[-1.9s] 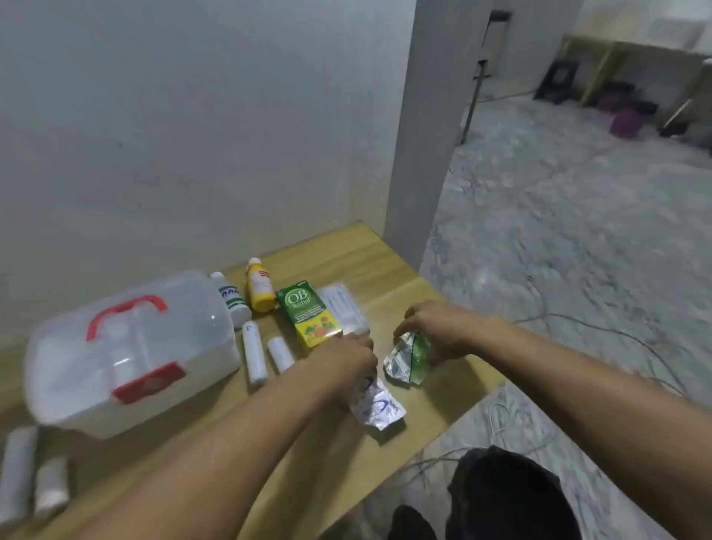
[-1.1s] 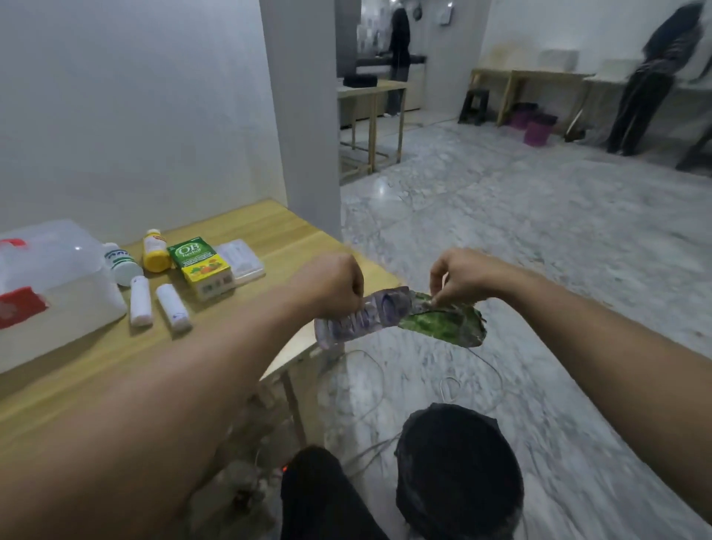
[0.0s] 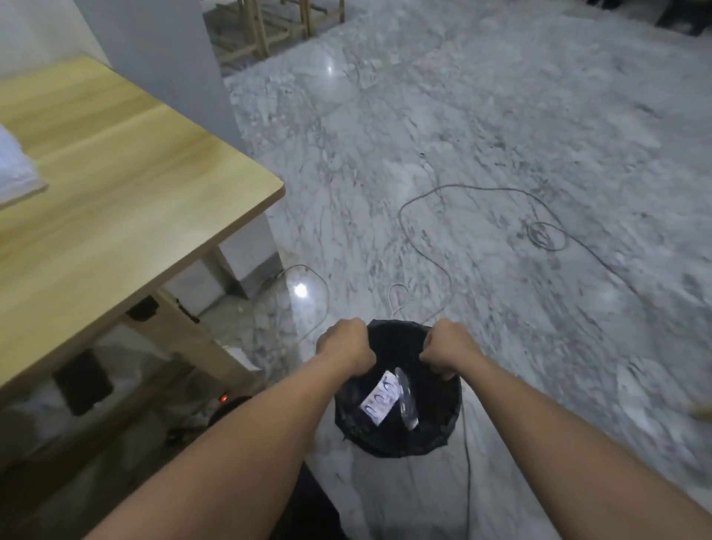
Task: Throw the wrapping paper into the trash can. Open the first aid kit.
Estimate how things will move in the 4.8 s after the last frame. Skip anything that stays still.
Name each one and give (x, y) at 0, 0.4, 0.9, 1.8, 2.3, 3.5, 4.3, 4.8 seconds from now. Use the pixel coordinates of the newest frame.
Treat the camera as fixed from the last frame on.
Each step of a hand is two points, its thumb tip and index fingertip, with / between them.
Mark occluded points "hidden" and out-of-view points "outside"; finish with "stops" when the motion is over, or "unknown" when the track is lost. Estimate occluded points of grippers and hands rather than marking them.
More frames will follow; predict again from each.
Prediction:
left hand: (364, 353)/(359, 353) (355, 296)/(337, 290) (115, 200)/(104, 203) outside outside outside unknown
right hand: (431, 357)/(430, 358) (391, 291)/(395, 283) (179, 172)/(193, 156) outside outside outside outside unknown

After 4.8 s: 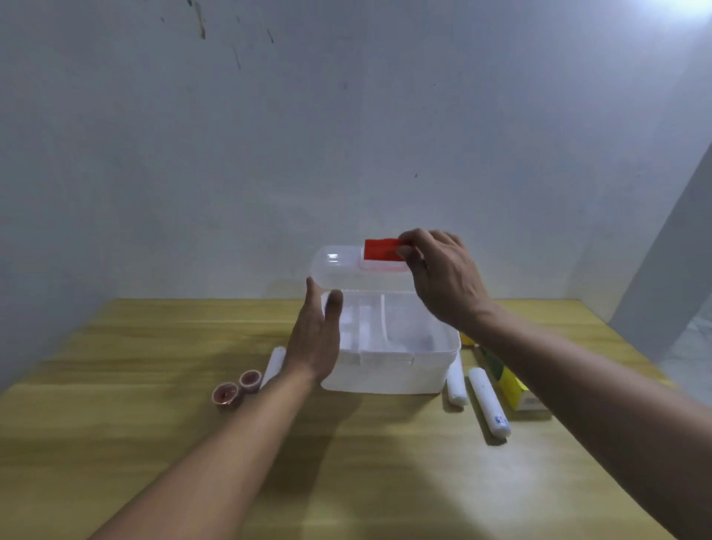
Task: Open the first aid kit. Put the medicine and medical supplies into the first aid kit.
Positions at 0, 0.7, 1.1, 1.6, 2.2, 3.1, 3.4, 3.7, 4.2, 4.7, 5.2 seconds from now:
green and yellow OB Herbal box: (514, 384) (514, 384) (514, 384) (529, 358) (442, 307) (402, 328) (414, 337) stops
flat clear plastic pack: (565, 373) (565, 373) (565, 373) (565, 373) (565, 373) (565, 373) (565, 373) (563, 375) (500, 293) (416, 317) (405, 326)
left hand: (341, 287)/(321, 268) (371, 315)/(327, 288) (377, 307)/(344, 280) (358, 312)/(348, 286) (361, 315)/(361, 288) (362, 313)/(360, 288) (361, 313)/(359, 288) (358, 314)/(359, 288) (363, 312)/(360, 287) (361, 310)/(344, 281) (379, 316)/(358, 286)
right hand: (404, 243)/(403, 245) (426, 221)/(422, 209) (481, 308)/(485, 299) (512, 363)/(540, 358) (438, 308)/(438, 287) (413, 318)/(405, 308) (496, 294)/(490, 294) (542, 386)/(583, 379) (505, 323)/(518, 293) (436, 329)/(423, 294) (417, 342)/(404, 304)

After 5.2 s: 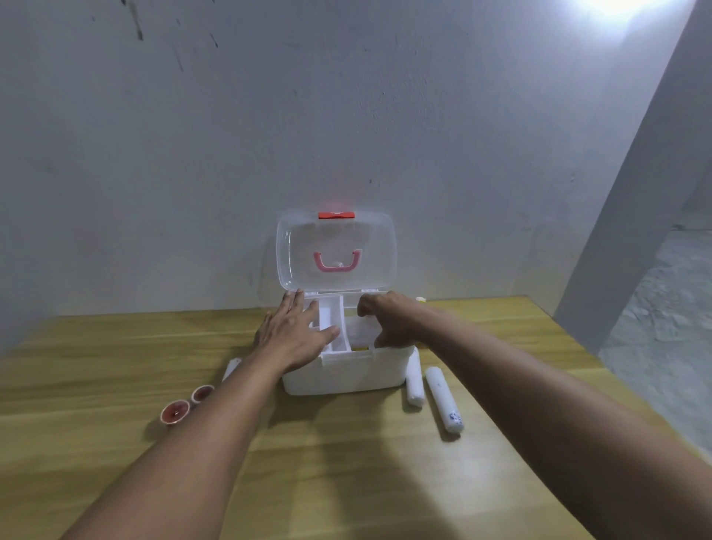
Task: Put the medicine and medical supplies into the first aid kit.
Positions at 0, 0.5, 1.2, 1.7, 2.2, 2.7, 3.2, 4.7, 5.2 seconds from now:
yellow bottle with white cap: (436, 323) (436, 323) (436, 323) (436, 323) (444, 312) (463, 292) (445, 281) (382, 330) (372, 335)
left hand: (336, 322)/(316, 293) (343, 337)/(303, 288) (349, 353)/(303, 290) stops
right hand: (374, 346)/(362, 309) (375, 346)/(368, 311) (376, 345)/(367, 308) (455, 318)/(441, 309) (428, 328)/(432, 316) (457, 298)/(455, 301) (404, 273)/(414, 248) (367, 323)/(372, 304) (369, 338)/(368, 327)

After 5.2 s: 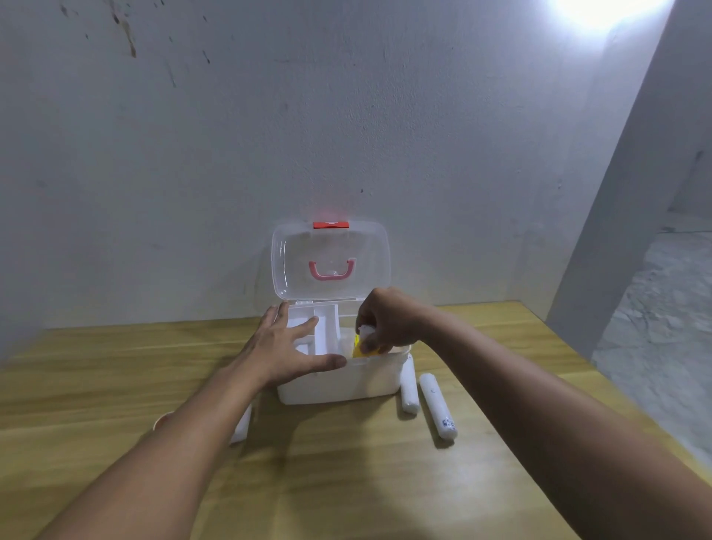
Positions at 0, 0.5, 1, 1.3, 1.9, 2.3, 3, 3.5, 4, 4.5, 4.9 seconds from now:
white bottle with green label: hidden hidden hidden (412, 336) (422, 276) (388, 285) (372, 329) (378, 329) stops
pair of long white bandage rolls: (424, 396) (424, 396) (424, 396) (424, 396) (424, 396) (424, 396) (424, 396) (424, 396) (424, 396) (421, 389) (427, 380)
right hand: (362, 346)/(361, 335) (371, 335)/(361, 319) (394, 302)/(385, 300) (400, 327)/(406, 331) (418, 285)/(422, 276) (385, 308)/(385, 284) (375, 330)/(363, 306) (380, 325)/(366, 303) (428, 376)/(437, 366) (414, 390)/(403, 349) (418, 368)/(419, 350)

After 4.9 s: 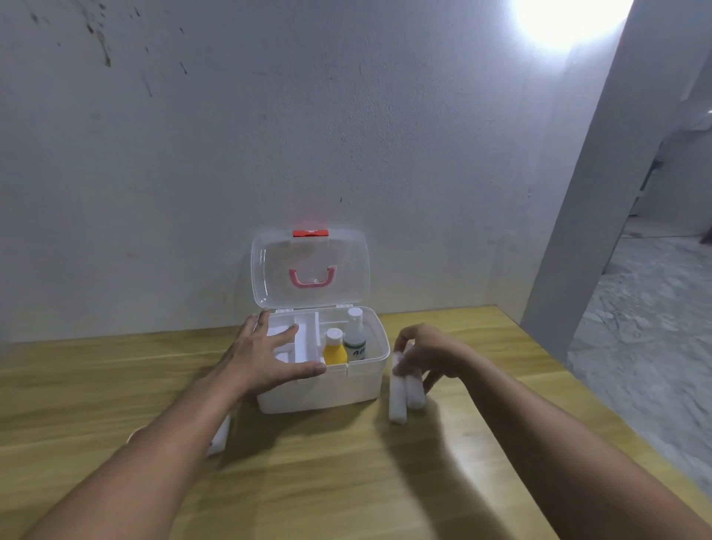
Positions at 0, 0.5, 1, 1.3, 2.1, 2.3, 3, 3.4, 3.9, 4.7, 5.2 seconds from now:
pair of long white bandage rolls: (406, 384) (376, 306) (364, 347) (365, 352) hidden hidden hidden hidden hidden hidden hidden
long white bandage roll: hidden hidden hidden hidden (193, 428) (198, 403) (198, 358) (261, 287) (283, 299) (305, 344) (305, 344)
short white bandage roll: (219, 436) (219, 436) (219, 436) (219, 436) (219, 436) (219, 436) (208, 382) (262, 313) (265, 319) (270, 329) (270, 329)
pair of red and white tape rolls: (136, 434) (136, 434) (136, 434) (136, 434) (136, 434) (136, 434) (136, 434) (136, 434) (136, 434) (167, 412) (185, 399)
left hand: (322, 366)/(298, 322) (323, 367)/(297, 322) (322, 367)/(298, 322) (323, 367)/(298, 321) (210, 363)/(210, 349) (210, 395)/(210, 391) (211, 379)/(211, 388) (273, 317)/(265, 304) (276, 319)/(281, 303) (211, 377)/(211, 366) (188, 395)/(200, 380)
right hand: (397, 373)/(398, 355) (373, 290)/(368, 281) (360, 336)/(350, 324) (371, 306)/(365, 302) (345, 316)/(348, 304) stops

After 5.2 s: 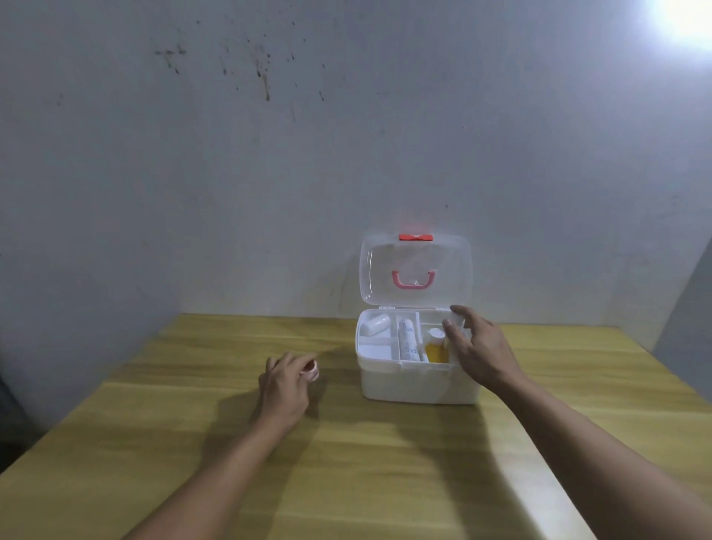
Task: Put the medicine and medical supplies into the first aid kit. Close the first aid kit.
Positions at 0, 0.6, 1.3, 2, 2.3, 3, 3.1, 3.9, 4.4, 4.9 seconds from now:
translucent first aid kit with red handle and latch: (417, 331) (417, 331) (417, 331) (417, 331) (417, 331) (417, 329) (418, 329) (420, 351) stops
pair of red and white tape rolls: (308, 372) (390, 338) (393, 343) (387, 341) (383, 347) stops
left hand: (307, 370)/(315, 359) (384, 342)/(397, 333) (397, 340)/(395, 338) (390, 342)/(395, 339) (376, 313)/(379, 300) (375, 262)/(381, 265) (371, 256)/(381, 259) (380, 308)/(367, 298) (392, 334)/(378, 306) (415, 372)/(389, 307)
right hand: (447, 320)/(451, 308) (447, 319)/(452, 306) (447, 318)/(452, 306) (447, 318)/(451, 306) (447, 319)/(452, 305) (449, 317)/(459, 298) (460, 306)/(475, 293) (448, 342)/(450, 297) (451, 370)/(447, 320) (436, 373)/(447, 313)

